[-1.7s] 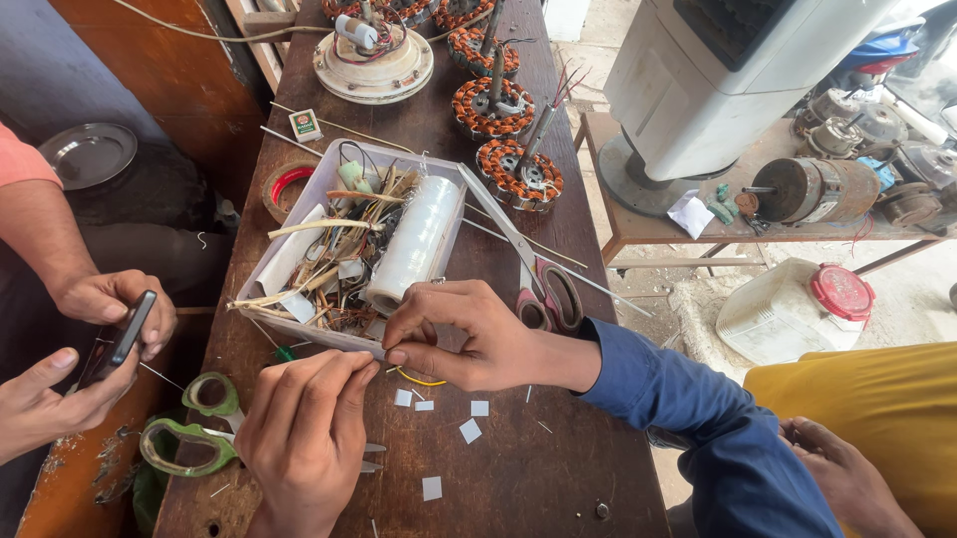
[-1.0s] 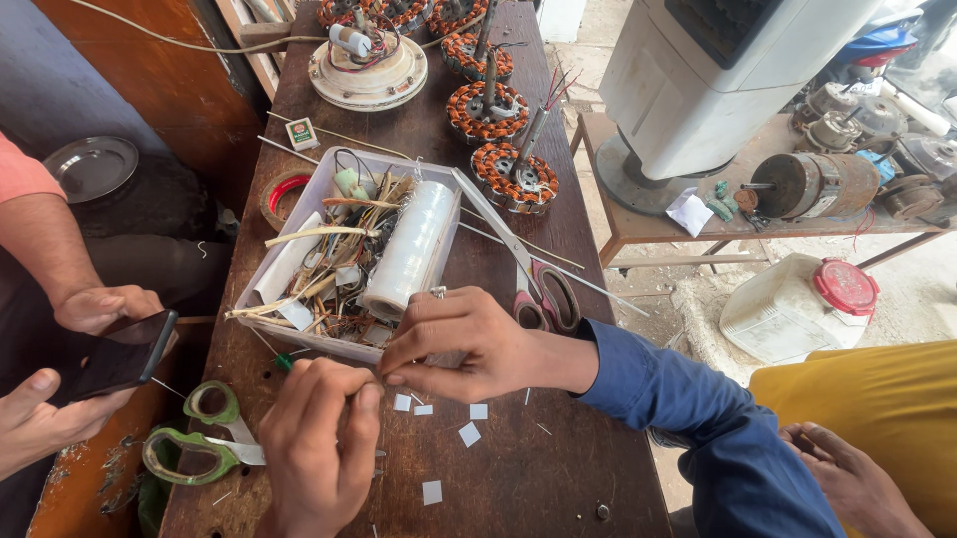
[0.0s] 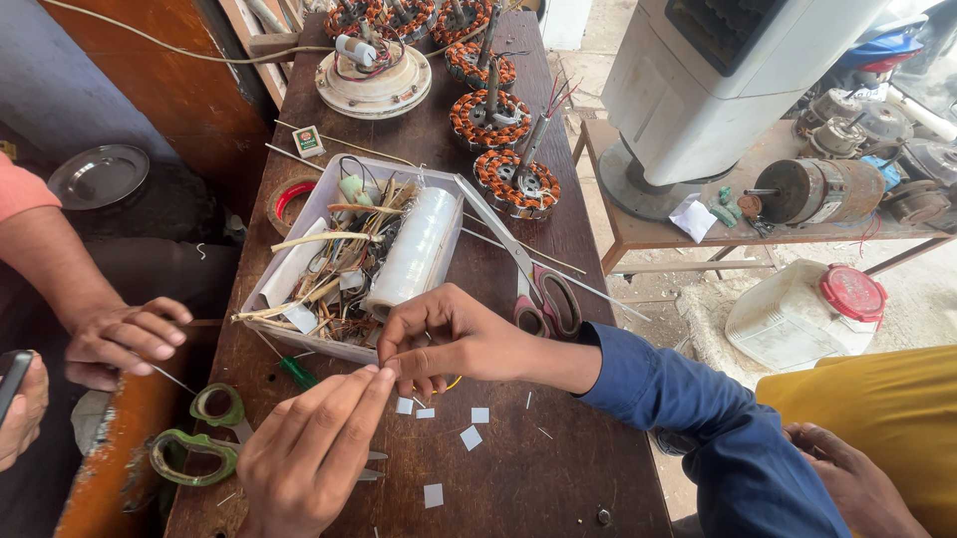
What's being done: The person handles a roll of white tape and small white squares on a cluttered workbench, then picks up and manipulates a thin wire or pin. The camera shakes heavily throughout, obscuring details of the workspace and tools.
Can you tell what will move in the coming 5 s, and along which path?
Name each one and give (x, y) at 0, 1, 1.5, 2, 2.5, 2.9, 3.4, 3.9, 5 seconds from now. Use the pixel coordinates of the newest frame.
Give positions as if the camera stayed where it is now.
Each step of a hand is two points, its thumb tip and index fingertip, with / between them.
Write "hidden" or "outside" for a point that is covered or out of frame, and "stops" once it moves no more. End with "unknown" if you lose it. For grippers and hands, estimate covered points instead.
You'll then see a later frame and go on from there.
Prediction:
thin yellow wire with stripped end: (449, 386) hidden hidden (453, 385) (451, 384) (449, 386) (446, 390) hidden (433, 397)
left hand: (381, 400)/(387, 374) (389, 408)/(370, 378) (393, 428)/(391, 403) (385, 395)/(372, 389) (389, 402)/(374, 387) (389, 413)/(384, 391) (385, 408)/(373, 400) (377, 419)/(350, 368) (370, 414)/(360, 405)
right hand: (398, 371)/(392, 374) (406, 401)/(398, 385) (407, 406)/(408, 404) (408, 402)/(407, 388) (407, 400)/(405, 383) (404, 398)/(401, 400) (403, 408)/(401, 391) (403, 402)/(401, 390) (403, 414)/(400, 396)

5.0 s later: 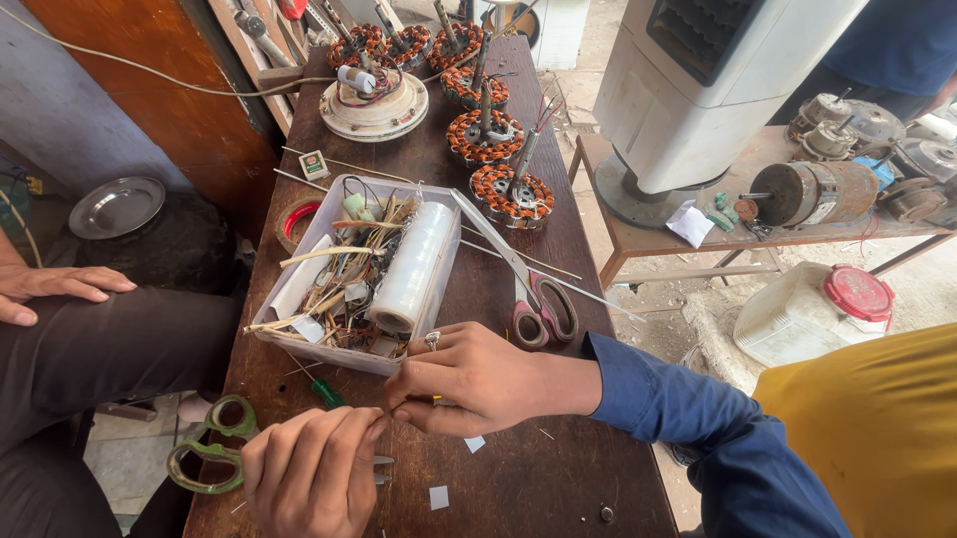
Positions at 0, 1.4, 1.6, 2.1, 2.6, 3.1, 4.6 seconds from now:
thin yellow wire with stripped end: (435, 400) (396, 416) (395, 416) (392, 425) (390, 432) (388, 432) (442, 394)
left hand: (375, 420)/(365, 411) (375, 428)/(366, 418) (375, 430)/(368, 421) (376, 431)/(369, 427) (372, 433)/(368, 435) (366, 432)/(364, 440) (379, 430)/(369, 427)
right hand: (406, 415)/(403, 399) (406, 424)/(402, 403) (405, 425)/(404, 405) (406, 429)/(402, 411) (404, 437)/(398, 419) stops

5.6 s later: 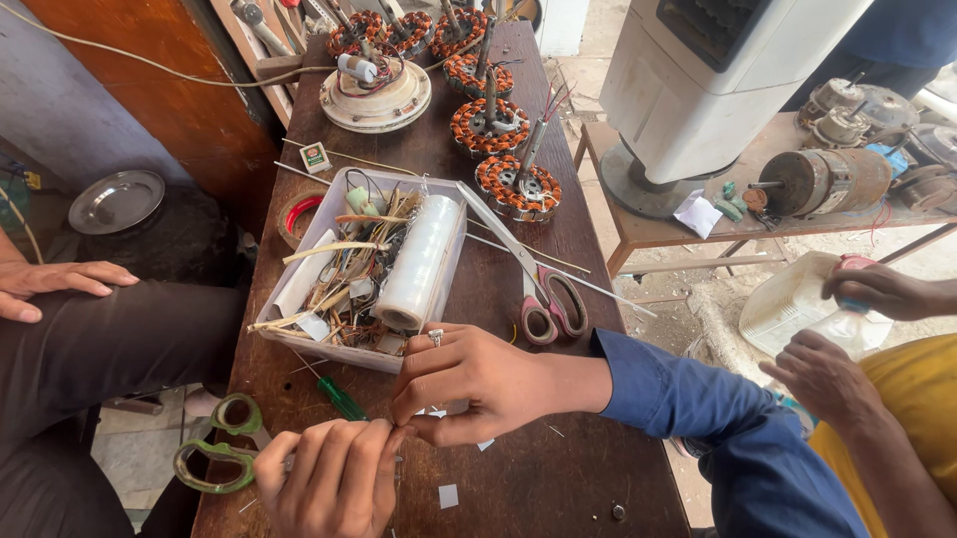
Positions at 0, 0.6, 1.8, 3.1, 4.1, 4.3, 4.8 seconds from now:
thin yellow wire with stripped end: (402, 426) (455, 391) (457, 389) (455, 391) (453, 391) (451, 391) (402, 439)
left hand: (395, 431)/(383, 427) (410, 433)/(398, 430) (408, 431)/(398, 428) (400, 433)/(385, 420) (410, 448)/(379, 428) (402, 442)/(390, 426) (389, 437)/(376, 445)

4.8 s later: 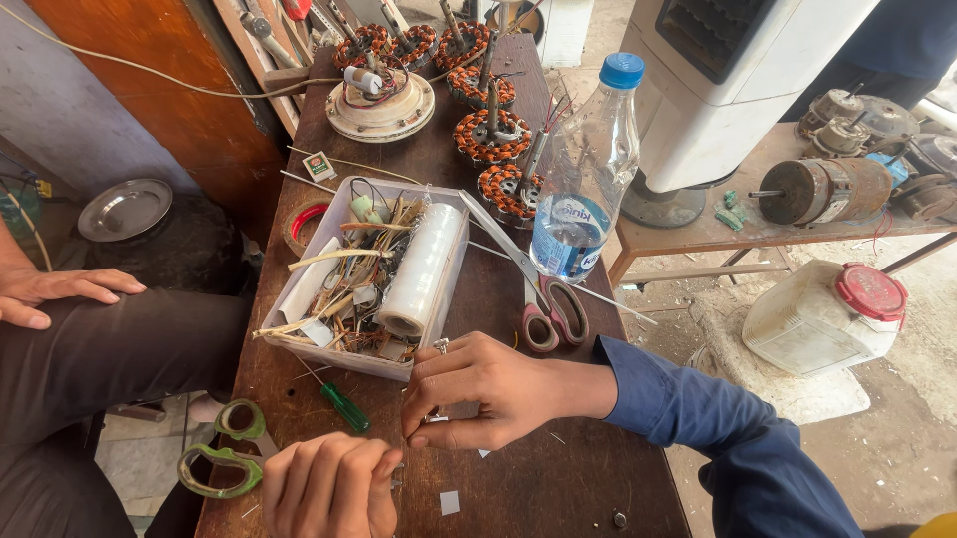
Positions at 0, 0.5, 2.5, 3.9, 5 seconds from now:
thin yellow wire with stripped end: (405, 445) (411, 446) (523, 361) (416, 454) (415, 445)
left hand: (392, 444)/(379, 451) (405, 457)/(374, 450) (386, 439)/(370, 437) (400, 462)/(382, 481) (417, 461)/(395, 453)

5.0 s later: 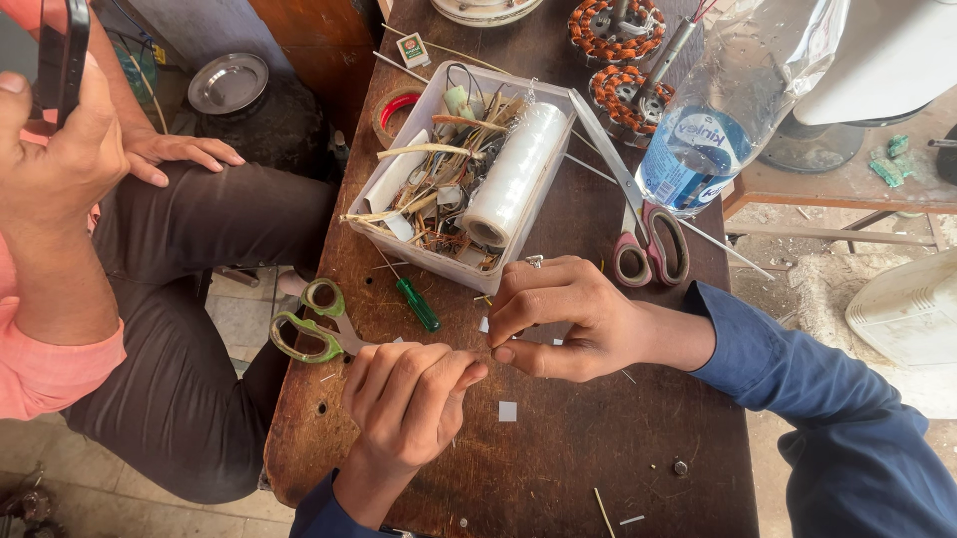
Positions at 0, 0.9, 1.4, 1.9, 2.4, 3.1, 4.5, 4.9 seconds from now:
thin yellow wire with stripped end: (487, 353) (613, 277) (602, 291) (612, 289) (491, 306) stops
left hand: (487, 368)/(466, 356) (464, 352)/(448, 359) unknown
right hand: (505, 355)/(504, 345) (502, 371)/(493, 358) (493, 369)/(472, 338) (499, 369)/(484, 355) (510, 346)/(508, 335) (515, 338)/(518, 323) stops

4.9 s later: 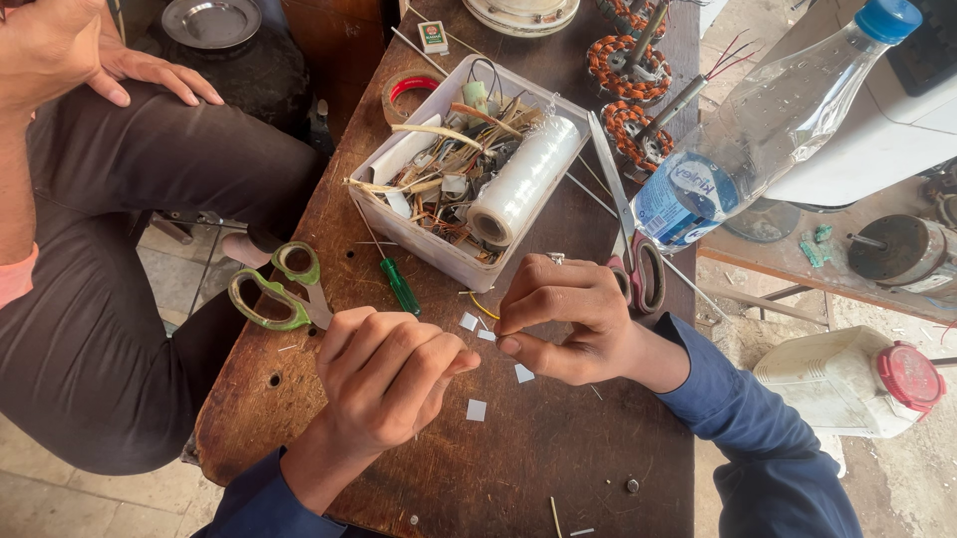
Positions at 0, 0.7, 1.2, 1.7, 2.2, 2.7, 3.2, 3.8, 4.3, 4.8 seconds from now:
thin yellow wire with stripped end: (484, 309) (486, 309) (486, 311) (486, 310) (483, 313) (482, 313) (502, 315) (535, 315) (542, 318) (547, 316)
left hand: (481, 358)/(455, 347) (485, 356)/(466, 337) (481, 360)/(458, 343) (480, 364)/(443, 356) (489, 346)/(475, 324) (493, 346)/(469, 325) (458, 318)/(457, 298) (472, 328)/(472, 306) (467, 325)/(464, 301) (451, 318)/(445, 304)
right hand: (505, 343)/(510, 332) (508, 342)/(511, 328) (509, 342)/(510, 330) (507, 342)/(511, 331) (507, 327)/(512, 316) (503, 326)/(500, 309) (515, 304)/(519, 293) (491, 322)/(489, 307) (483, 333)/(479, 301) (491, 332)/(478, 308)

